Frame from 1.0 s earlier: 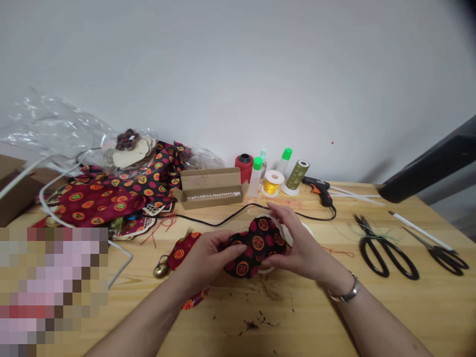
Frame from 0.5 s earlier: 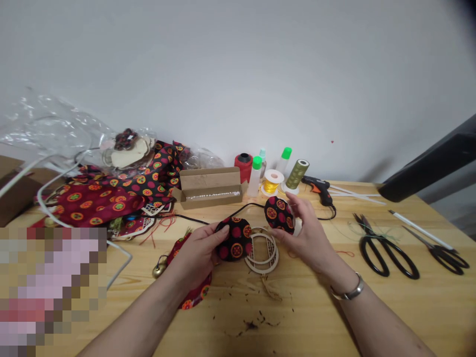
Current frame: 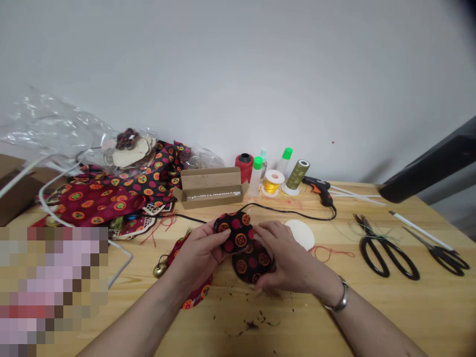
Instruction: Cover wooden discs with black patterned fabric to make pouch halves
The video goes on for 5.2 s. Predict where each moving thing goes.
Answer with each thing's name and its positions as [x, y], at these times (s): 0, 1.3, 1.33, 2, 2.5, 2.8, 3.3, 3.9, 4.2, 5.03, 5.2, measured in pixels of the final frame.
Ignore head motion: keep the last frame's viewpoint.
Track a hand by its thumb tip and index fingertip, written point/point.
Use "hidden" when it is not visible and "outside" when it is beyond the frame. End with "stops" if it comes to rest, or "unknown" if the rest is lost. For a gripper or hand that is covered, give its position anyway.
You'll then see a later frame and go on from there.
black patterned fabric circle: [234, 231] [248, 251] [248, 251] [249, 250] [249, 257] [251, 266] [250, 258] [248, 259] [235, 246] [204, 237] [204, 237]
black patterned fabric circle: [252, 264] [254, 274] [254, 274] [254, 272] [254, 278] [257, 285] [254, 273] [255, 272] [256, 246] [255, 259] [255, 260]
left hand: [234, 231]/[239, 221] [252, 255]/[258, 242] [253, 255]/[258, 243] [258, 258]/[261, 261] [257, 265]/[257, 280] [259, 266]/[262, 274] [234, 240]/[237, 242] [236, 243]/[240, 250] [227, 233]/[229, 235] [246, 252]/[239, 245] [244, 255]/[239, 247]
right hand: [254, 291]/[250, 227] [262, 243]/[264, 249] [262, 243]/[264, 249] [257, 249]/[249, 248] [256, 253]/[248, 260] [257, 261]/[255, 249] [260, 255]/[258, 247] [258, 257]/[261, 247] [265, 240]/[267, 240] [257, 258]/[268, 245] [257, 258]/[270, 248]

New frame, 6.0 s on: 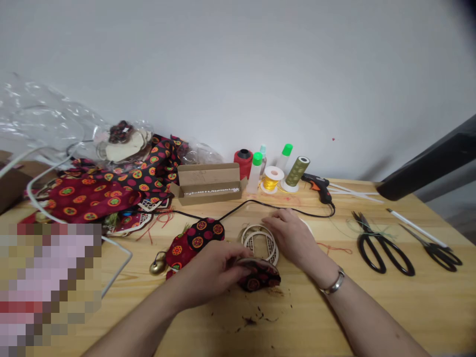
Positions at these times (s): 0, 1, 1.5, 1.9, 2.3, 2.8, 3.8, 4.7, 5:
black patterned fabric circle: [259, 275] [260, 277] [253, 257] [251, 256] [252, 252] stops
plain wooden disc: [257, 263] [253, 261] [246, 249] [244, 247] [246, 243] hidden hidden [244, 248] [244, 248]
wooden lattice ring with tassel: [260, 246] [277, 231] [287, 216] [292, 212] [281, 220] [263, 234] [249, 240] [336, 195] [334, 218]
left hand: [250, 267]/[257, 269] [251, 269]/[253, 276] [246, 251]/[249, 251] [245, 250]/[249, 246] [245, 247]/[252, 234] [254, 245]/[258, 243] [237, 230]/[239, 238] [228, 220]/[227, 216] [231, 227]/[231, 223]
right hand: [270, 225]/[263, 225] [288, 205]/[290, 209] [302, 198]/[303, 203] [307, 196]/[304, 199] [299, 202]/[298, 202] [284, 215]/[285, 213] [364, 203]/[342, 225] [352, 191]/[344, 195] [346, 209]/[344, 217]

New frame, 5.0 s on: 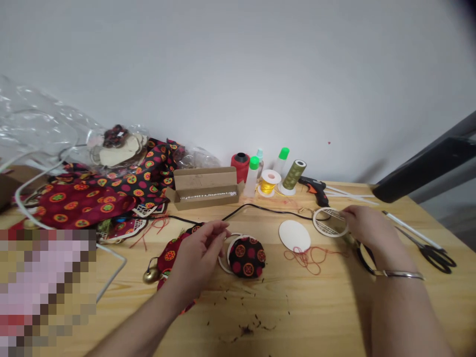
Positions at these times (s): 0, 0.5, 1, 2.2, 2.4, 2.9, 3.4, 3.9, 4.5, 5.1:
black patterned fabric circle: [247, 257] [247, 257] [247, 257] [249, 252] [254, 241] [246, 247] [251, 247] [287, 213] [257, 290] [263, 252]
plain wooden disc: [240, 254] [240, 254] [240, 254] [244, 251] [248, 241] [242, 242] [241, 247] [245, 239] [213, 210] [220, 214]
loose red thread: [309, 258] [292, 257] [312, 254] [349, 217] stops
left hand: [227, 233]/[227, 228] [227, 234]/[228, 228] [228, 236]/[229, 230] [225, 230]/[233, 223] [233, 224]/[239, 221] [247, 237]/[252, 227] [240, 230]/[251, 227] [234, 229]/[246, 226] [204, 212]/[209, 201] [212, 216]/[218, 207]
right hand: [342, 212]/[341, 220] [280, 239]/[281, 242] [321, 249]/[323, 261] [252, 270]/[249, 226] [255, 260]/[257, 213] [255, 241]/[259, 220] [264, 232]/[264, 236] [300, 203]/[299, 202] [263, 264]/[250, 271] [267, 235]/[264, 237]

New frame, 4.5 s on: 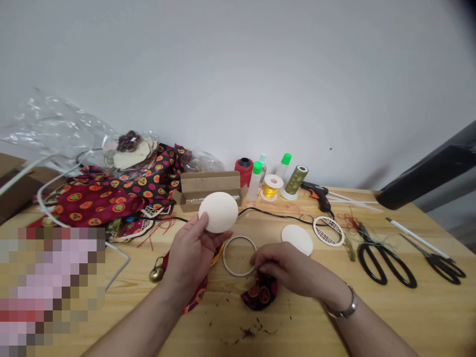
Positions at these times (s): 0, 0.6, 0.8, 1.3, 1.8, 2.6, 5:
black patterned fabric circle: [260, 291] [265, 253] [249, 271] [256, 247] [234, 226] stops
plain wooden disc: [218, 212] [225, 216] [221, 214] [221, 215] [226, 218] [227, 219] [245, 237]
plain wooden disc: [297, 240] [297, 240] [297, 240] [297, 240] [290, 235] [264, 227] [264, 218]
left hand: [210, 213]/[214, 203] [217, 218]/[222, 209] [214, 216]/[219, 206] [213, 216]/[219, 206] [218, 219]/[226, 212] [219, 219]/[226, 213] [245, 231]/[246, 229]
right hand: [265, 267]/[252, 274] [270, 238]/[267, 239] [259, 256]/[256, 255] [270, 238]/[265, 243] [287, 232]/[290, 230] [274, 236]/[270, 228] unknown

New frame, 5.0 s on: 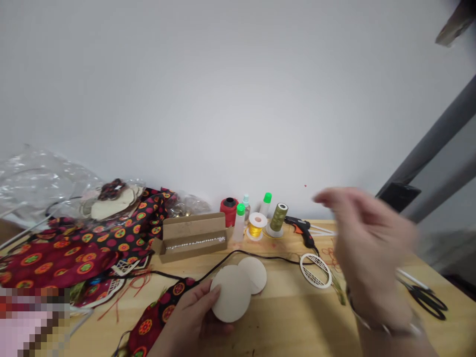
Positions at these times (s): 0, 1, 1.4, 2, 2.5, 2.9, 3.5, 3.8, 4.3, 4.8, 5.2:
plain wooden disc: [231, 293] [231, 305] [231, 304] [238, 326] [241, 336] [241, 337] [241, 342] stops
translucent glue bottle: [239, 227] [237, 227] [238, 227] [258, 241] [258, 259] [258, 261] [231, 307] [233, 315] [228, 297] [220, 292] [244, 282]
green bottle cap: [241, 209] [240, 210] [241, 209] [276, 216] [282, 227] [282, 231] [239, 276] [244, 287] [282, 264] [278, 281] [278, 281]
left hand: [230, 286]/[232, 281] [230, 292]/[242, 292] [230, 292]/[241, 290] [232, 318]/[238, 288] [236, 324]/[239, 302] [238, 321]/[237, 299] [244, 318]/[245, 307] [246, 325]/[246, 311] [238, 310]/[236, 298] [231, 301]/[226, 290] [228, 294]/[224, 275]

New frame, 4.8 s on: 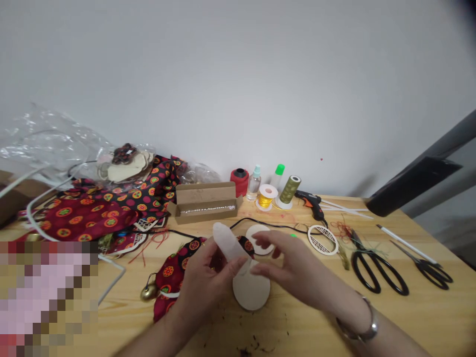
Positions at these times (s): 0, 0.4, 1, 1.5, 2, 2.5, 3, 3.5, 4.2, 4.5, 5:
plain wooden disc: [251, 286] [251, 286] [252, 284] [254, 285] [244, 251] [237, 238] [243, 238] [242, 243] [239, 238] stops
translucent glue bottle: [231, 248] [255, 241] [285, 219] [287, 222] [289, 222] [299, 219] [303, 217] [291, 215] [296, 232] [288, 237] [281, 243]
left hand: [242, 256]/[236, 248] [240, 249]/[235, 234] [253, 288]/[240, 263] [251, 289]/[241, 270] [244, 250]/[239, 241] [236, 244]/[232, 230] [229, 255]/[236, 247] [237, 248]/[232, 242] [237, 244]/[232, 234] stops
right hand: [257, 261]/[255, 238] [254, 264]/[252, 246] [281, 240]/[274, 228] [282, 243]/[275, 231] [292, 239]/[285, 219] [317, 222]/[303, 208] [318, 225]/[300, 216] [296, 250]/[300, 208] [297, 244]/[301, 226] [287, 245]/[292, 233] [280, 246]/[285, 237]

